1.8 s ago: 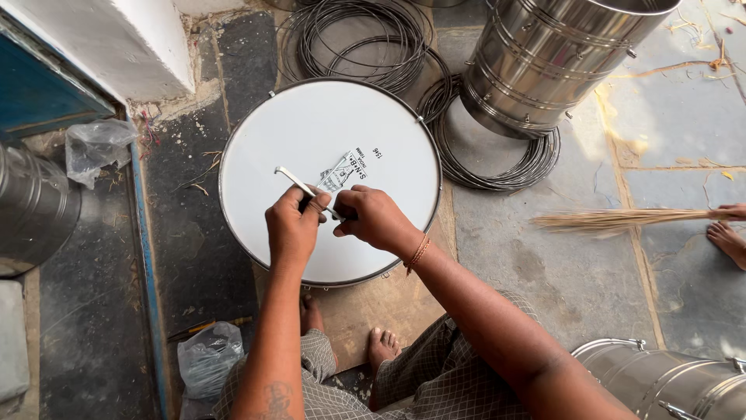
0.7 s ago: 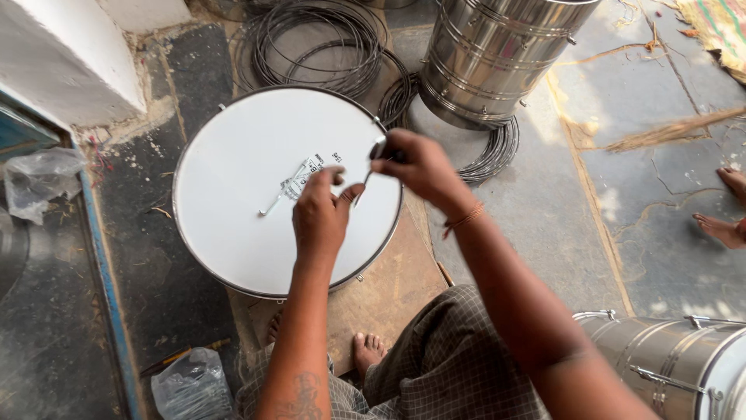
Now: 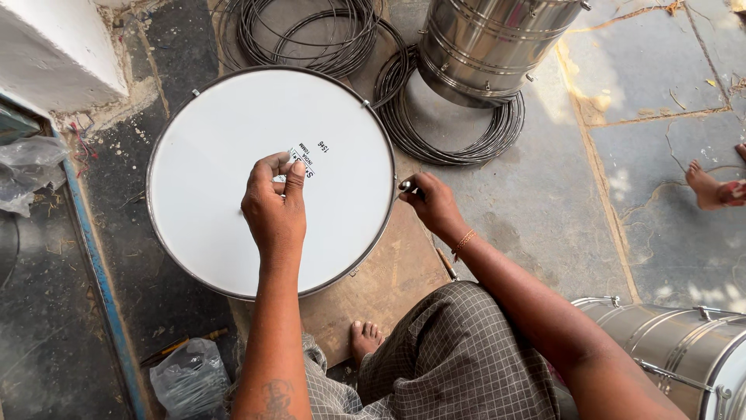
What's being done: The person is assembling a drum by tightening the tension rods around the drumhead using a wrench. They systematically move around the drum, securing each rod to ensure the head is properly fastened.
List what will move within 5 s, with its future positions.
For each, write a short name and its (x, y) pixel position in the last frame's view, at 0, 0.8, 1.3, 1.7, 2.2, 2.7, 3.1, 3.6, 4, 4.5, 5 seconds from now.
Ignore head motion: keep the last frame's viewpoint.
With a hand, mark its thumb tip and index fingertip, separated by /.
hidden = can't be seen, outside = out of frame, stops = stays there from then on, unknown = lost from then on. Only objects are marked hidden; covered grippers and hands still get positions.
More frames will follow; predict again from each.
silver hooked tension rod: (402, 189) (394, 192) (396, 184) (398, 173) (398, 174) (393, 172) (390, 174) stops
left hand: (304, 160)/(287, 160) (366, 187)/(358, 185) (388, 199)/(383, 181) (393, 197)/(387, 177) (388, 205)/(386, 178) (384, 207)/(382, 177) (382, 205)/(380, 179) (385, 207)/(382, 189) (385, 207)/(382, 179) (383, 211)/(381, 182) (382, 213)/(383, 180)
right hand: (401, 195)/(408, 187) (398, 206)/(403, 195) (390, 217)/(395, 215) (388, 206)/(392, 197) (385, 203)/(391, 189) (388, 202)/(388, 177) (390, 203)/(396, 176) (391, 200)/(399, 183) (390, 203)/(389, 196) (386, 204)/(388, 193) (390, 195)/(391, 196)

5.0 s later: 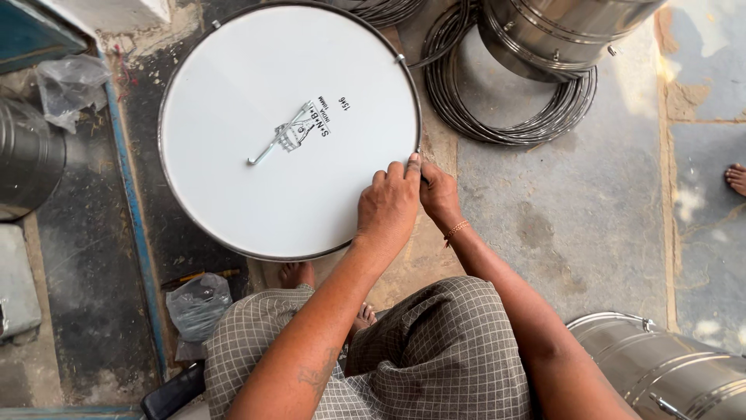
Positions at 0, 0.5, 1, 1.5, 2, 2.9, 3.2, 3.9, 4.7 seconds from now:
silver hooked tension rod: (416, 156) (400, 168) (396, 178) stops
silver hooked tension rod: (269, 148) (269, 148) (313, 134) (283, 147) (265, 162) (268, 166) (274, 162) (280, 163) (281, 166)
left hand: (403, 193)/(409, 157) (412, 185)/(409, 155) (320, 170)/(312, 176) (320, 141)/(313, 142) (293, 157)/(290, 161) (296, 165)/(290, 169) (298, 166)/(294, 175) stops
right hand: (418, 173)/(419, 174) (432, 175)/(430, 156) (355, 116)/(352, 117) (331, 171)/(334, 160) (314, 200)/(304, 173) (300, 201)/(309, 189) (305, 208)/(322, 193) (306, 208)/(322, 186) (307, 215)/(327, 188)

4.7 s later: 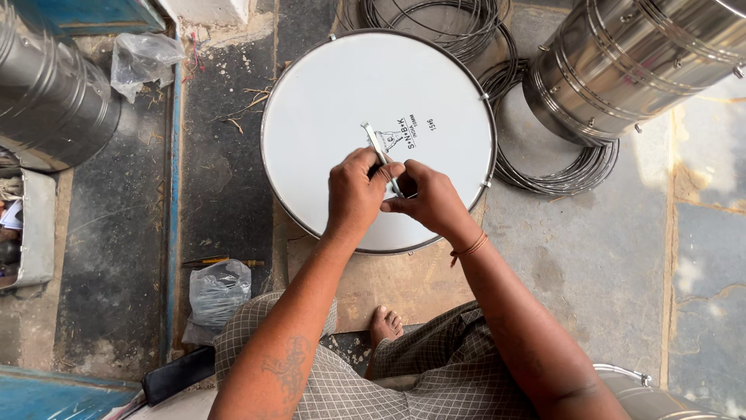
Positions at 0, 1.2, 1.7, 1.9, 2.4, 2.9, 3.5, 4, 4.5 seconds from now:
steel drum with white drumhead: (378, 141) (378, 141) (378, 141) (380, 137) (383, 123) (360, 117) stops
silver hooked tension rod: (382, 159) (339, 146) (498, 124) (501, 187) (518, 129) (502, 136) (495, 152) (469, 153) (466, 161)
left hand: (403, 163)/(386, 171) (364, 149)/(355, 158) (281, 134)/(245, 122) (279, 148)/(266, 151) (313, 191)/(304, 197) (489, 180)/(477, 182) (457, 133)/(440, 128) (457, 137)/(446, 132) (474, 157)/(467, 128)
right hand: (382, 209)/(405, 189) (384, 211)/(402, 196) (469, 149)/(464, 158) (473, 202)/(471, 208) (502, 137)/(514, 138) (493, 153)/(485, 148) (498, 149)/(504, 148) (465, 159)/(473, 152) (463, 171)/(473, 162)

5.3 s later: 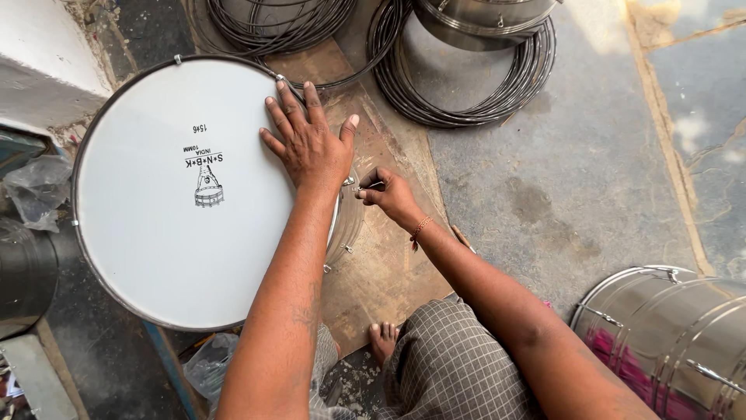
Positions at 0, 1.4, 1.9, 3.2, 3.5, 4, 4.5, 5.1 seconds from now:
steel drum with white drumhead: (207, 192) (203, 188) (209, 188) (206, 191) (213, 194) (206, 205) (221, 228) (221, 228)
left hand: (355, 119)/(306, 86) (352, 124)/(312, 94) (352, 122)/(315, 90) (349, 127)/(316, 98) (353, 127)/(320, 97) (334, 117)/(301, 93) (91, 365)/(95, 364) (236, 364)/(240, 362)
right hand: (359, 194)/(364, 187) (370, 164)/(367, 140) (371, 159)/(368, 138) (347, 194)/(355, 177) (349, 189)/(352, 175) (379, 230)/(373, 209) (463, 312)/(458, 282) (490, 288)/(495, 272)

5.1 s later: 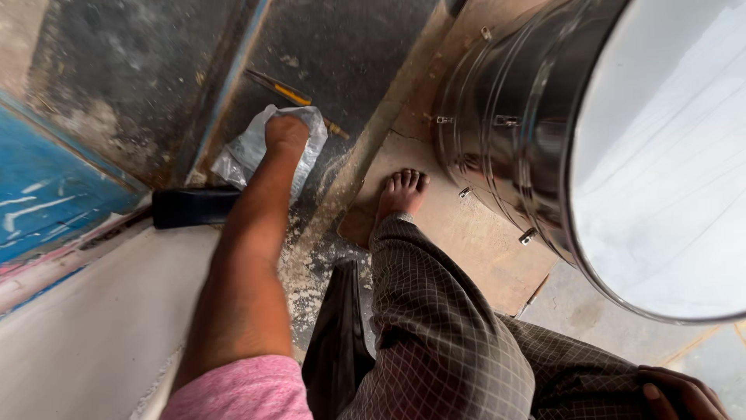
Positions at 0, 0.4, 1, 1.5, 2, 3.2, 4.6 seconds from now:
bunch of silver tension rods: hidden hidden (273, 114) outside outside outside outside
silver hooked tension rod: hidden hidden hidden hidden hidden (740, 166) outside
left hand: (299, 131)/(300, 133) (293, 137)/(292, 148) (292, 119)/(287, 119) outside outside outside/(736, 195) (734, 270)/(719, 256)
right hand: (650, 384)/(654, 375) (656, 389)/(655, 383) (649, 385)/(649, 372) (676, 404)/(676, 392) (668, 403)/(666, 389) (744, 295)/outside outside

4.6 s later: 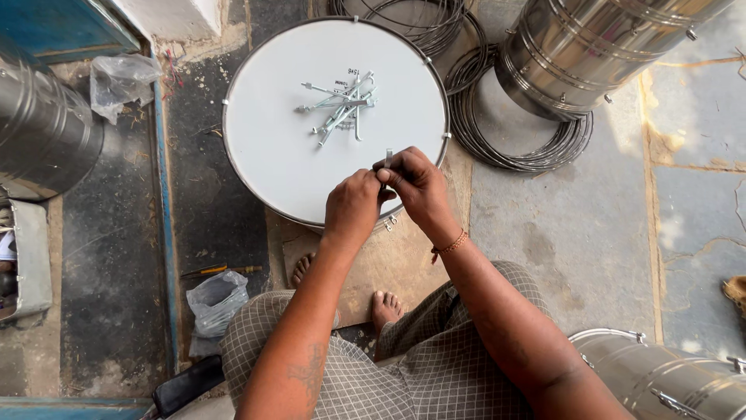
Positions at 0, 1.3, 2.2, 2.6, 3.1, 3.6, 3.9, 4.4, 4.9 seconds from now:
steel drum with white drumhead: (336, 124) (321, 114) (335, 118) (339, 113) (342, 97) (340, 98) (339, 97) (339, 96) (346, 97)
silver hooked tension rod: (387, 169) (442, 155) (431, 164) (440, 162) (432, 172) (431, 163) (434, 159) (442, 152) (426, 168)
left hand: (389, 187)/(378, 187) (372, 174)/(356, 181) (390, 182)/(376, 186) (439, 152)/(428, 145) (440, 141)/(434, 139) (437, 142)/(431, 141) (439, 142)/(433, 139) stops
right hand: (380, 174)/(383, 171) (443, 150)/(462, 148) (435, 170)/(448, 158) (440, 176)/(443, 171) (425, 184)/(429, 179) (420, 175)/(429, 164) (423, 175)/(429, 153) (476, 138)/(490, 121) (434, 172)/(437, 146)

